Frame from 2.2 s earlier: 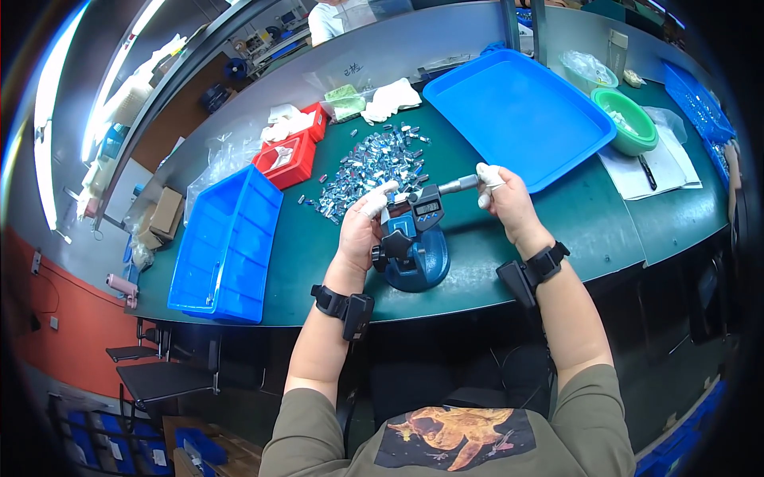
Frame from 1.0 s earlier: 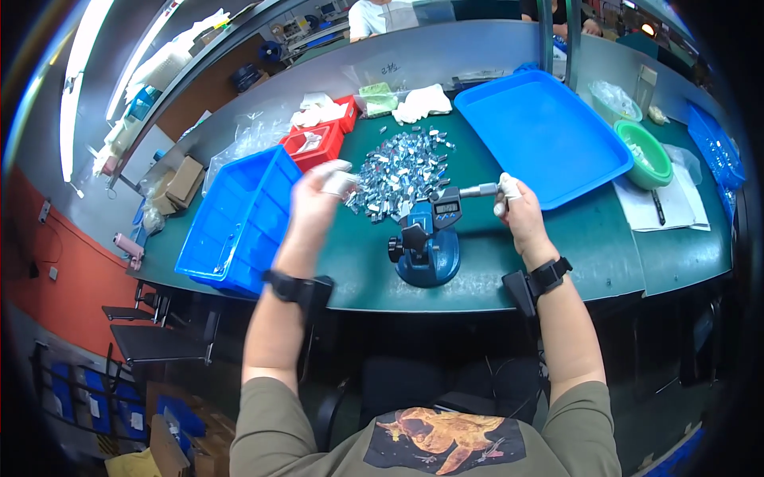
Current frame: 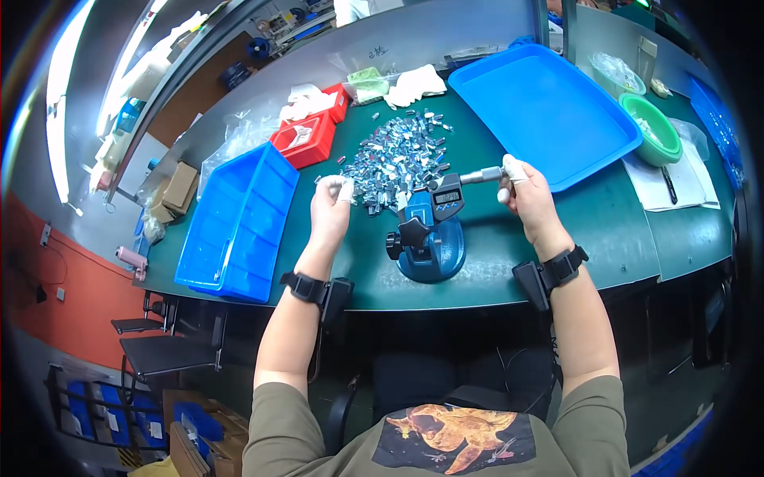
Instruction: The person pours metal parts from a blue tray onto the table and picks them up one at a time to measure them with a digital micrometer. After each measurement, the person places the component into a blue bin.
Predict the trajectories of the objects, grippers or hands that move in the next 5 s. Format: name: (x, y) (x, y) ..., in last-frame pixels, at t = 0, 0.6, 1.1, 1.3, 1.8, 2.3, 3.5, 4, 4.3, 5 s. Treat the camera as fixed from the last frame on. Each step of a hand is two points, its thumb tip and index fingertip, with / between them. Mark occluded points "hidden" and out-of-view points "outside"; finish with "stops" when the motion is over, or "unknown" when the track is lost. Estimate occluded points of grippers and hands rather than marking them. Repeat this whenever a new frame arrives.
small metal part: (343, 182) (416, 184) (419, 187) (419, 185) (327, 188) hidden hidden hidden hidden hidden
small metal part: hidden hidden hidden hidden hidden hidden (416, 184) (418, 187) (416, 185) (235, 203)
left hand: (361, 189)/(358, 181) (409, 184)/(419, 175) (412, 182)/(422, 175) (411, 183)/(421, 176) (316, 189)/(315, 175) (302, 216)/(297, 204) (409, 177)/(421, 172) (411, 178)/(423, 175) (409, 178)/(420, 175) (229, 202)/(229, 196)

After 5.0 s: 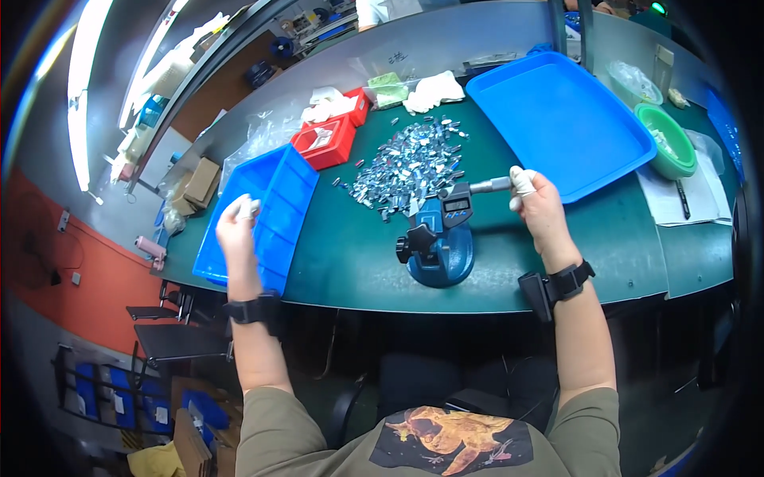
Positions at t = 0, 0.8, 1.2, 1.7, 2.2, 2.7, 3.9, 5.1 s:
small metal part: hidden (376, 209) (424, 188) (428, 194) (427, 193) (276, 185) hidden hidden
small metal part: hidden hidden hidden hidden hidden hidden (374, 173) (429, 192)
left hand: (247, 203)/(247, 197) (379, 214)/(376, 211) (419, 187)/(421, 174) (419, 191)/(429, 183) (419, 190)/(429, 181) (271, 184)/(268, 174) (373, 178)/(370, 167) (423, 184)/(434, 179)

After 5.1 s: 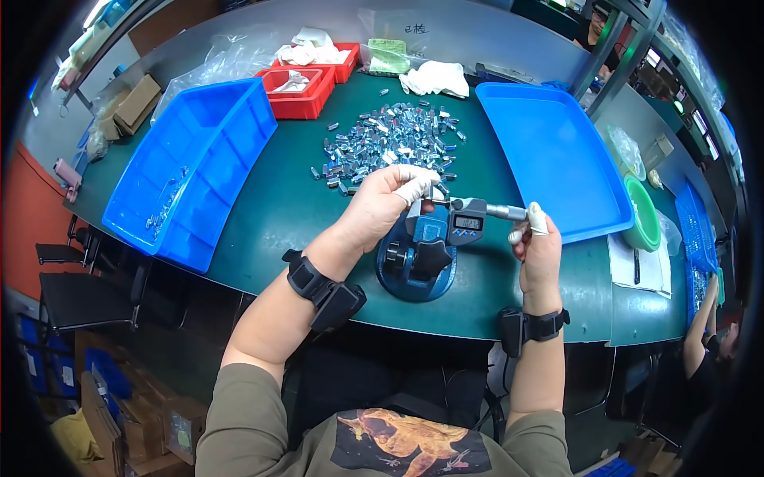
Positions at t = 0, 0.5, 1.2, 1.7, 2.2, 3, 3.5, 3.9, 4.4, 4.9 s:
small metal part: (431, 191) (429, 192) (394, 167) hidden hidden hidden hidden hidden hidden hidden
small metal part: hidden hidden hidden hidden (334, 163) (424, 190) (424, 189) (375, 160) hidden hidden
left hand: (429, 181)/(439, 178) (427, 182)/(436, 180) (388, 165)/(394, 157) (250, 163)/(250, 143) (336, 170)/(335, 160) (418, 180)/(428, 179) (418, 183)/(428, 179) (370, 159)/(372, 147) (236, 168)/(233, 148) (335, 157)/(329, 148)

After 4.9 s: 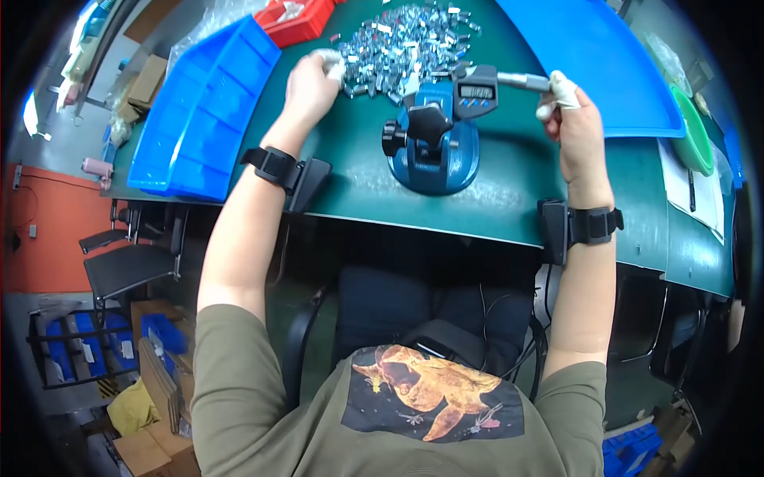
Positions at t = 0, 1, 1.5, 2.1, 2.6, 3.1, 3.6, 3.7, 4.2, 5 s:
small metal part: (340, 63) (440, 76) (438, 75) (296, 45) hidden hidden hidden hidden hidden hidden
small metal part: hidden hidden hidden hidden hidden (339, 80) (419, 67) (430, 68) (433, 74) (437, 79)
left hand: (344, 68)/(338, 62) (430, 72)/(446, 64) (429, 72)/(443, 65) (291, 49)/(291, 36) (294, 75)/(289, 67) (334, 82)/(327, 79) (411, 65)/(411, 54) (424, 71)/(427, 59) (426, 66)/(440, 62) (432, 72)/(442, 70)
right hand: (553, 75)/(545, 96) (571, 87)/(561, 112) (569, 84)/(560, 110) (555, 86)/(548, 103) (556, 83)/(546, 101) (555, 84)/(546, 102) (554, 88)/(547, 110) (555, 88)/(545, 106) (565, 86)/(552, 106) (567, 86)/(556, 105)

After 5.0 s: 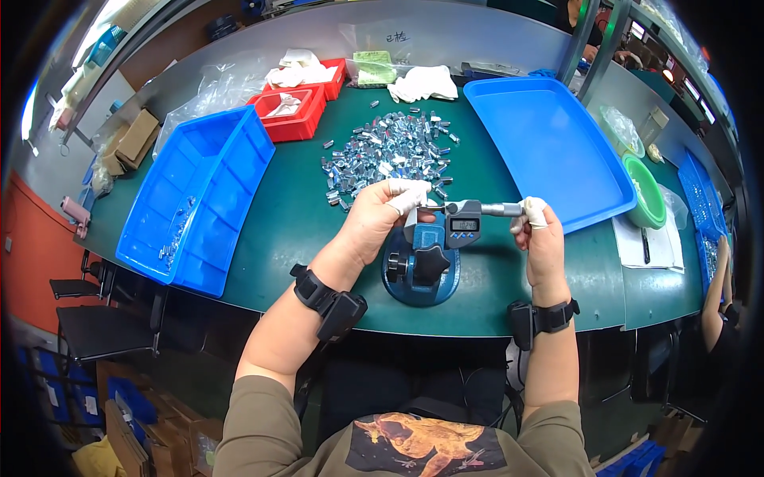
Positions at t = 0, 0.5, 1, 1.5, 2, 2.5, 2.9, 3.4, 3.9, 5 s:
small metal part: (424, 199) (426, 200) (412, 194) (162, 184) hidden hidden hidden hidden hidden hidden
small metal part: hidden hidden hidden hidden (334, 200) (378, 176) (419, 195) (425, 199) (424, 190) hidden
left hand: (421, 194)/(428, 189) (419, 194)/(428, 190) (404, 188)/(413, 183) (165, 180)/(164, 172) (331, 204)/(330, 194) (372, 180)/(375, 170) (413, 193)/(420, 183) (419, 195)/(428, 186) (413, 190)/(421, 181) (332, 196)/(327, 185)

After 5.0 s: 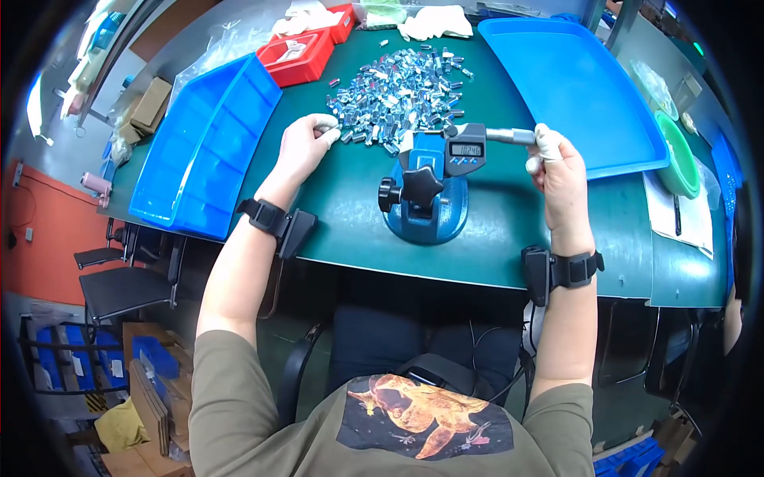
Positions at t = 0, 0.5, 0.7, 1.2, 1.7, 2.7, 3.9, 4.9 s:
small metal part: (335, 129) (419, 107) (429, 125) (431, 129) (428, 127) hidden hidden hidden
small metal part: hidden hidden hidden hidden hidden hidden (427, 128) (284, 101)
left hand: (338, 133)/(334, 123) (417, 112)/(424, 105) (426, 123)/(434, 114) (422, 121)/(433, 117) (421, 118)/(432, 115) (335, 143)/(330, 131) (418, 124)/(431, 117) (273, 106)/(272, 91)

